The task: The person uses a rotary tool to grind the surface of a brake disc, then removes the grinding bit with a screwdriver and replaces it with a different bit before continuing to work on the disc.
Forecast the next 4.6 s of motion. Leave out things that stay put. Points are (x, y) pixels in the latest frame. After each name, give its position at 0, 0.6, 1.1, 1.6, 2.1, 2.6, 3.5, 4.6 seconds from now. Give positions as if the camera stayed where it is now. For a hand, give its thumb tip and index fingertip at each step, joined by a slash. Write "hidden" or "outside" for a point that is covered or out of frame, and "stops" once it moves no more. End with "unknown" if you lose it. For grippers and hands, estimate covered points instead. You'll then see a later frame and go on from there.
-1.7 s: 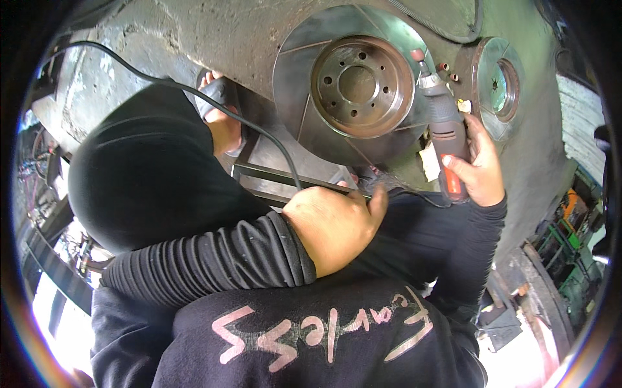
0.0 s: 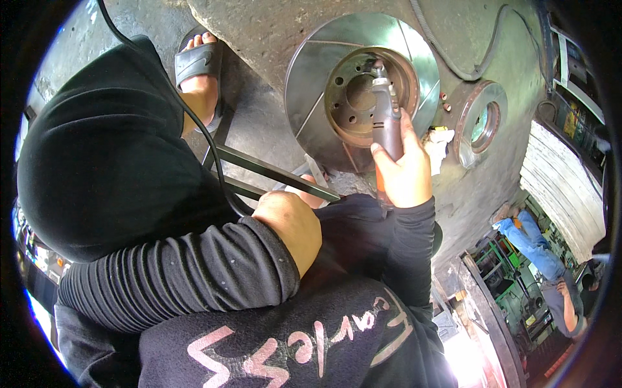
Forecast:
corded grey and orange rotary tool: (387, 126) (390, 122) (386, 121) (377, 121) (379, 115) (380, 115) (371, 111) (357, 122)
left hand: (293, 239)/(286, 228) (293, 234)/(287, 223) (295, 239)/(288, 229) (294, 239)/(285, 230) (287, 245)/(279, 237) (277, 246)/(271, 240) (275, 247)/(271, 232) (277, 243)/(279, 226)
right hand: (374, 146)/(400, 110) (378, 138)/(404, 104) (377, 137)/(403, 102) (371, 139)/(397, 102) (363, 135)/(397, 103) (367, 132)/(402, 107) (358, 132)/(394, 106) (346, 146)/(380, 113)

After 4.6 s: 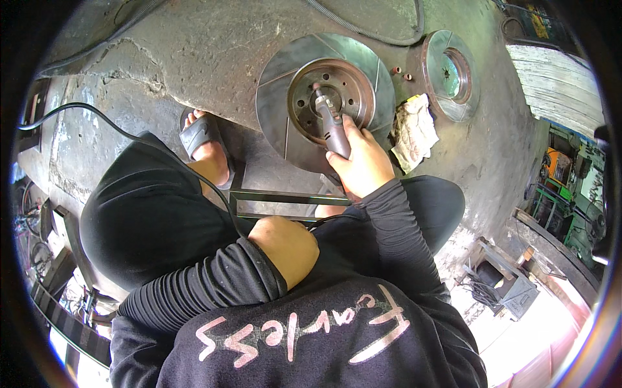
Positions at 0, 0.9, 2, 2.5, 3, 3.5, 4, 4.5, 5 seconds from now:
corded grey and orange rotary tool: (333, 131) (345, 123) (338, 125) (332, 127) (331, 124) (336, 120) (337, 120) (336, 121) (328, 126)

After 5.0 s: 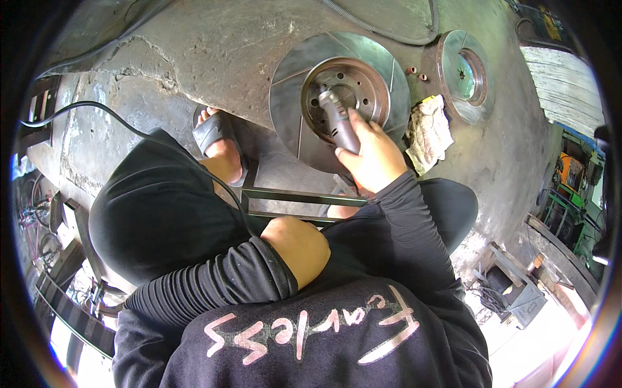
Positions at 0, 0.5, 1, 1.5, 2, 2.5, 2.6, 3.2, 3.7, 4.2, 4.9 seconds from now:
corded grey and orange rotary tool: (341, 126) (337, 127) (339, 127) (351, 119) (353, 118) (354, 122) (342, 130) (355, 124) (359, 125) (387, 118) (369, 126)
left hand: (310, 252)/(307, 239) (310, 253)/(307, 242) (309, 252)/(307, 241) (308, 252)/(306, 239) (309, 251)/(307, 237) (310, 251)/(307, 239) (308, 252)/(306, 239) (309, 251)/(306, 240) (310, 253)/(308, 240) (361, 248)/(366, 222) (366, 249)/(359, 228)
right hand: (342, 149)/(356, 109) (337, 153)/(350, 111) (341, 152)/(354, 111) (347, 146)/(364, 108) (349, 143)/(366, 105) (350, 145)/(368, 107) (344, 154)/(359, 114) (352, 149)/(369, 110) (358, 149)/(374, 112) (395, 141)/(389, 97) (382, 146)/(369, 105)

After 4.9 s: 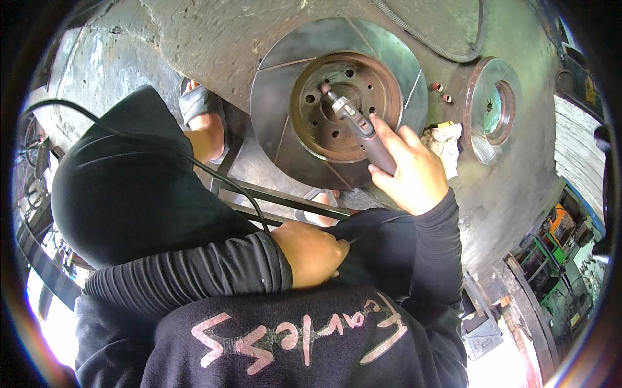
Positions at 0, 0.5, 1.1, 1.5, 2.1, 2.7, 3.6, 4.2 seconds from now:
corded grey and orange rotary tool: (369, 141) (368, 141) (404, 139) (389, 157) (423, 146) (428, 127) (364, 147) (362, 115)
slotted steel brake disc: (340, 103) (340, 103) (340, 103) (340, 103) (340, 99) (330, 93) (334, 76) (338, 84)
left hand: (330, 275)/(329, 248) (330, 270)/(328, 244) (331, 258)/(328, 228) (316, 246)/(322, 212) (280, 106)/(260, 96) (267, 90)/(254, 72) outside (283, 201)/(287, 162)
right hand: (378, 167)/(377, 116) (381, 171)/(377, 119) (402, 168)/(419, 108) (387, 175)/(406, 125) (417, 157)/(433, 122) (429, 138)/(426, 109) (352, 160)/(367, 113) (362, 140)/(378, 93)

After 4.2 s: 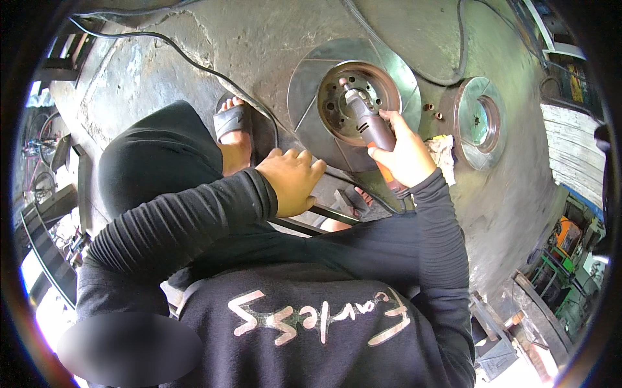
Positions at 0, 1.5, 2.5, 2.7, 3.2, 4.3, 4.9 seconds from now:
corded grey and orange rotary tool: (372, 128) (374, 118) (370, 126) (378, 117) (379, 117) (374, 117) (365, 121)
left hand: (309, 198)/(314, 166) (337, 254)/(339, 231) (336, 261)/(342, 234) (335, 258)/(339, 236) stops

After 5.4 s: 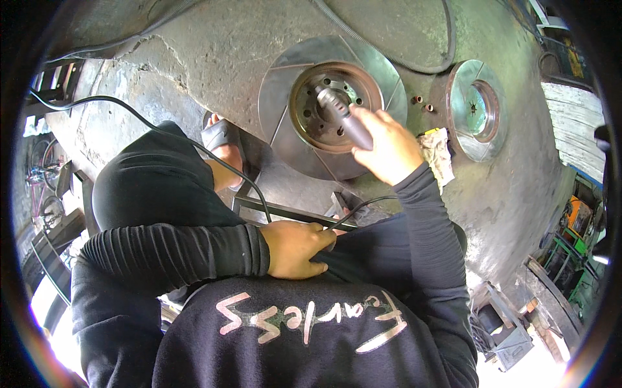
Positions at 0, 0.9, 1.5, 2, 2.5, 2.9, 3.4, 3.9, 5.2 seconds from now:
corded grey and orange rotary tool: (350, 123) (352, 128) (356, 126) (358, 127) (361, 127) (355, 140) (382, 163) (366, 177) (318, 288)
left hand: (322, 269)/(328, 244) (323, 270)/(328, 245) (324, 271)/(330, 246) (324, 272)/(329, 246) (324, 272)/(328, 249) (324, 268)/(332, 239) (349, 210)/(336, 151) (368, 214)/(375, 166) (306, 344)/(342, 246)
right hand: (359, 149)/(357, 108) (361, 151)/(361, 109) (362, 155)/(361, 114) (363, 156)/(361, 115) (365, 157)/(365, 115) (364, 161)/(364, 118) (379, 198)/(402, 124) (360, 218)/(391, 163) (300, 302)/(400, 295)

